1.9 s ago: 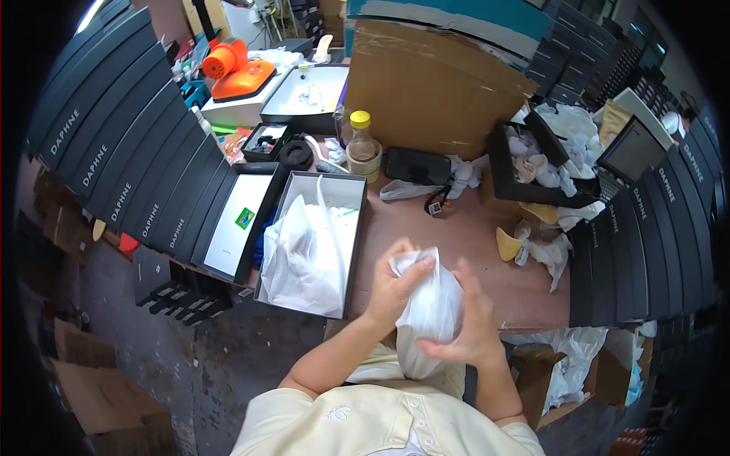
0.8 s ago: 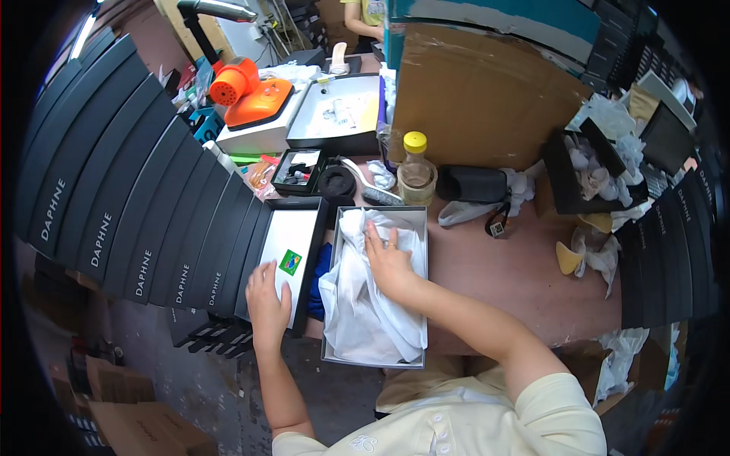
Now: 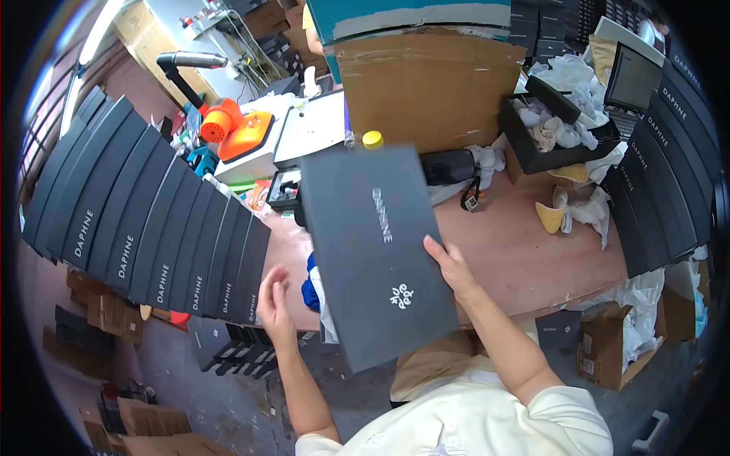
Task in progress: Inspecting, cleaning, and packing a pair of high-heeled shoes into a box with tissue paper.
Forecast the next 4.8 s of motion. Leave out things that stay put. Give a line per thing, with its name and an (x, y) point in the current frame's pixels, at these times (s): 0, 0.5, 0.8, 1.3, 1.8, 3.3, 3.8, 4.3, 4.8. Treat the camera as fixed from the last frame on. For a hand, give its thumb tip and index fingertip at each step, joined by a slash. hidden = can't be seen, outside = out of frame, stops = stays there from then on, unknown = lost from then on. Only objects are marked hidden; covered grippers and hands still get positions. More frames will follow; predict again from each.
dark shoebox base: (327, 333) (369, 304) (386, 291) (453, 274) hidden hidden hidden hidden hidden
dark DAPHNE shoebox lid: (379, 255) (379, 265) (387, 269) (452, 285) (615, 256) (609, 235) stops
blue cloth: (310, 285) (310, 285) (310, 285) (310, 285) (310, 285) (375, 276) (629, 213) (635, 256) (609, 337)
off-white rag: (590, 211) (590, 211) (590, 211) (604, 212) (505, 212) (511, 216) stops
yellow insole-shaped pad: (550, 217) (550, 217) (550, 217) (550, 217) (444, 228) (461, 225) stops
small white cloth wad: (563, 211) (563, 211) (563, 211) (563, 211) (471, 231) (493, 241) stops
left hand: (289, 288)/(290, 274) (320, 278)/(328, 272) (326, 285)/(343, 278) (374, 312)/(384, 290) (574, 254)/(557, 231) (371, 278)/(362, 257) (614, 209)/(622, 202) (613, 240)/(619, 233) (601, 338)/(603, 331)
right hand: (424, 242)/(413, 237) (401, 252)/(415, 240) (398, 250)/(415, 232) (568, 205)/(585, 203) (470, 251)/(486, 223) (628, 302)/(639, 296) (617, 335)/(623, 328) (605, 327)/(604, 324) (586, 340)/(585, 326)

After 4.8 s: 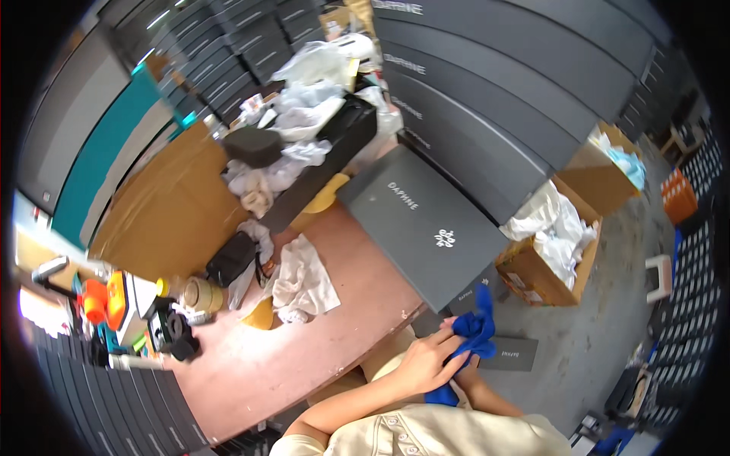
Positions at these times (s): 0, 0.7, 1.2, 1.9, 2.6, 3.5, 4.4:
blue cloth: (470, 340) (350, 245) (350, 249) (345, 272) stops
dark shoebox base: hidden hidden hidden (249, 386) (256, 384) (203, 390) (203, 390)
dark DAPHNE shoebox lid: hidden hidden hidden (243, 383) (254, 379) (190, 414) (190, 414)
white dust bag: hidden hidden hidden hidden hidden (260, 369) (199, 415)
right hand: (454, 343)/(450, 324) (360, 279)/(361, 253) (368, 274)/(361, 256) (306, 323)/(278, 302) (292, 368)/(303, 363) (253, 346)/(237, 327) (240, 386)/(231, 349)

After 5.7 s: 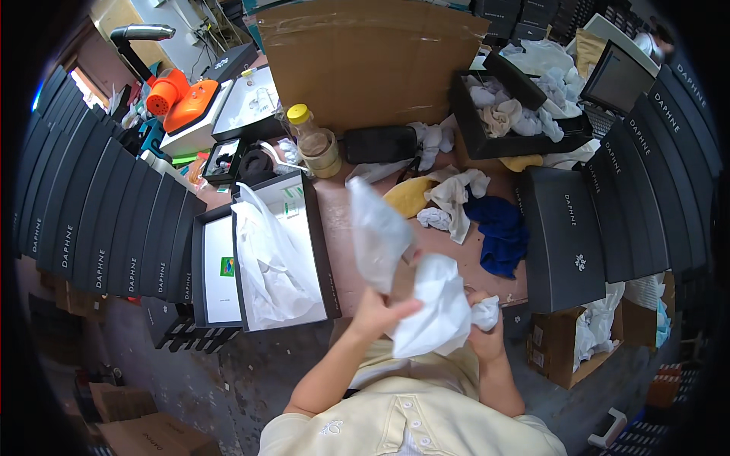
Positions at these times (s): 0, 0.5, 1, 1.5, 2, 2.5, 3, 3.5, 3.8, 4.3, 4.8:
white dust bag: (436, 308) (426, 290) (359, 325) (391, 353) (189, 322) (219, 278) (265, 276) stops
white dust bag: (271, 262) (271, 262) (271, 262) (271, 262) (254, 254) (296, 237) (269, 261) (340, 255) (332, 265) (400, 302) (305, 250)
beige high-heeled shoe: (386, 251) (332, 248) (300, 232) (400, 233) (379, 255) stops
beige high-heeled shoe: hidden hidden hidden hidden hidden hidden hidden hidden hidden (335, 249) (208, 284)
translucent plastic wrap: (376, 228) (312, 242) (234, 246) (373, 168) (363, 216) stops
translucent plastic wrap: hidden hidden hidden hidden hidden hidden hidden hidden hidden (322, 234) (181, 280)
left hand: (415, 302)/(397, 255) (322, 266)/(350, 233) (225, 255)/(255, 222) (388, 378)/(398, 348) (185, 338)/(178, 333) (246, 296)/(231, 275) (233, 263)/(255, 231) (358, 298)/(353, 263) (272, 281)/(261, 264) (358, 302)/(350, 249) (190, 293)/(205, 254)
right hand: (461, 323)/(466, 307) (531, 265)/(504, 255) (403, 344)/(403, 305) (447, 275)/(446, 239) (289, 305)/(284, 279) (329, 231)/(315, 227) (341, 336)/(348, 283) (381, 327)/(394, 284) (390, 324)/(396, 284) (431, 309)/(406, 295) (417, 218)/(392, 209)

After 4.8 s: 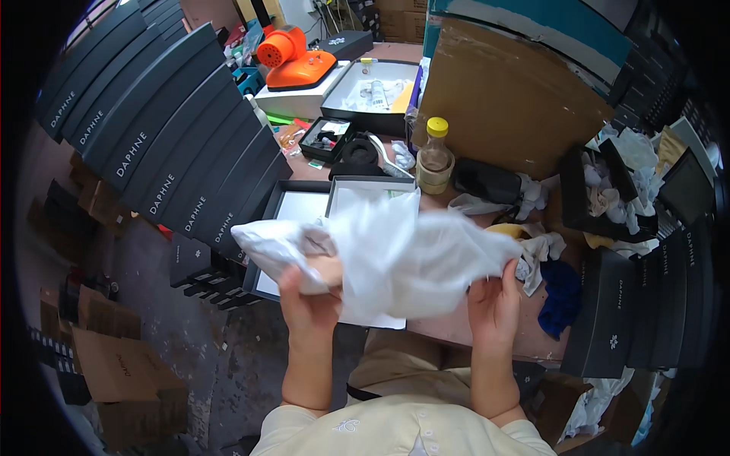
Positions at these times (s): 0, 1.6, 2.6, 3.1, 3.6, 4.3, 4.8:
white dust bag: (416, 260) (364, 231) stops
beige high-heeled shoe: (306, 260) (510, 307) (474, 297) (454, 291) (462, 296) (461, 316) (451, 322)
translucent plastic wrap: (274, 245) (480, 251) (474, 250) (460, 245) (456, 257) (439, 258) (461, 282)
left hand: (287, 264)/(307, 227) (503, 304)/(511, 299) (475, 333)/(447, 293) (460, 319)/(430, 281) (479, 331)/(432, 301) (454, 329)/(449, 297) (437, 323)/(457, 302)
right hand: (521, 264)/(505, 249) (510, 370)/(535, 339) (490, 285)/(504, 268) (482, 274)/(488, 273) (472, 274)/(466, 260) (461, 286)/(456, 265) (501, 248)/(502, 243)

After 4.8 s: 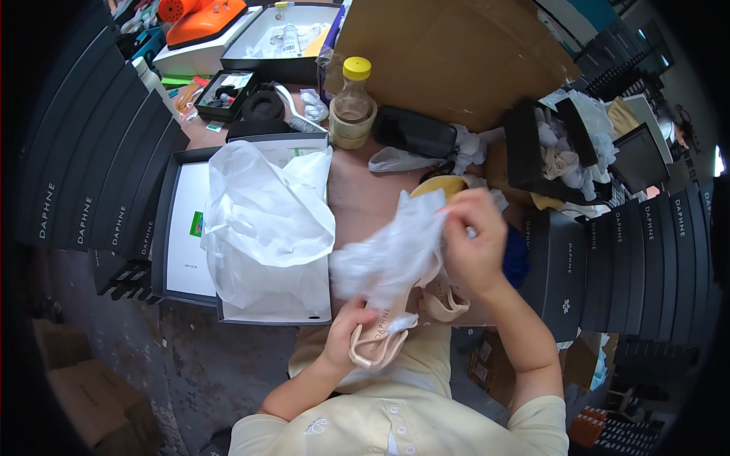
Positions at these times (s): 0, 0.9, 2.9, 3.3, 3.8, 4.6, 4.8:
beige high-heeled shoe: (443, 296) (443, 296) (450, 273) (451, 292) (445, 307) (449, 317) (442, 331)
beige high-heeled shoe: (386, 308) (398, 289) (381, 252) stops
translucent plastic wrap: hidden hidden (431, 208) (452, 227) (448, 225) (393, 226) (389, 224)
translucent plastic wrap: (390, 251) (396, 199) (425, 133) stops
left hand: (369, 311)/(389, 279) (384, 307)/(378, 262) (442, 283)/(419, 259) (448, 297)/(437, 266) (436, 307)/(433, 280) (431, 324)/(416, 283) (418, 325)/(410, 289)
right hand: (441, 217)/(443, 211) (435, 265)/(437, 255) (435, 239)/(438, 234) (489, 241)/(481, 219) (464, 270)/(456, 261) (431, 262)/(436, 241) (411, 269)/(417, 246)

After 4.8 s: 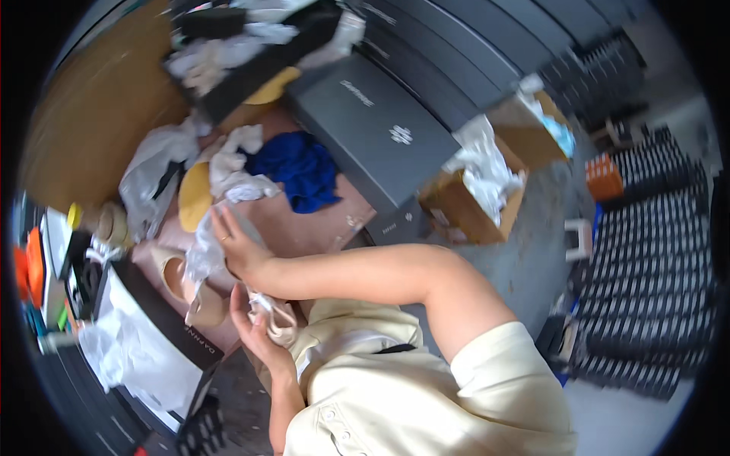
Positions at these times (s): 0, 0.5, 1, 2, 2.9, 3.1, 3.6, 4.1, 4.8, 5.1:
beige high-heeled shoe: (265, 308) (249, 302) (241, 279) (251, 269) (233, 263) (282, 271) (291, 293) (228, 318) (259, 262) (264, 271)
beige high-heeled shoe: (186, 285) (186, 285) (186, 285) (186, 285) (192, 292) (191, 298) (211, 328) (189, 435) (206, 413) (217, 419)
translucent plastic wrap: (208, 249) (165, 214) (186, 195) stops
left hand: (257, 315)/(240, 288) (235, 328)/(227, 294) (240, 303)/(240, 281) (270, 315)/(271, 286) (206, 309)/(213, 292) (207, 315)/(213, 302) (230, 348)/(223, 326) outside/(207, 397) (224, 401)/(225, 382) (211, 402)/(246, 398)
right hand: (241, 265)/(229, 244) (206, 179)/(213, 151) (218, 265)/(220, 257) (234, 289)/(239, 270) (278, 299)/(264, 250) (346, 265)/(322, 225) (374, 321)/(343, 263) (327, 388)/(328, 349) (377, 255)/(304, 280) (353, 258)/(310, 296)

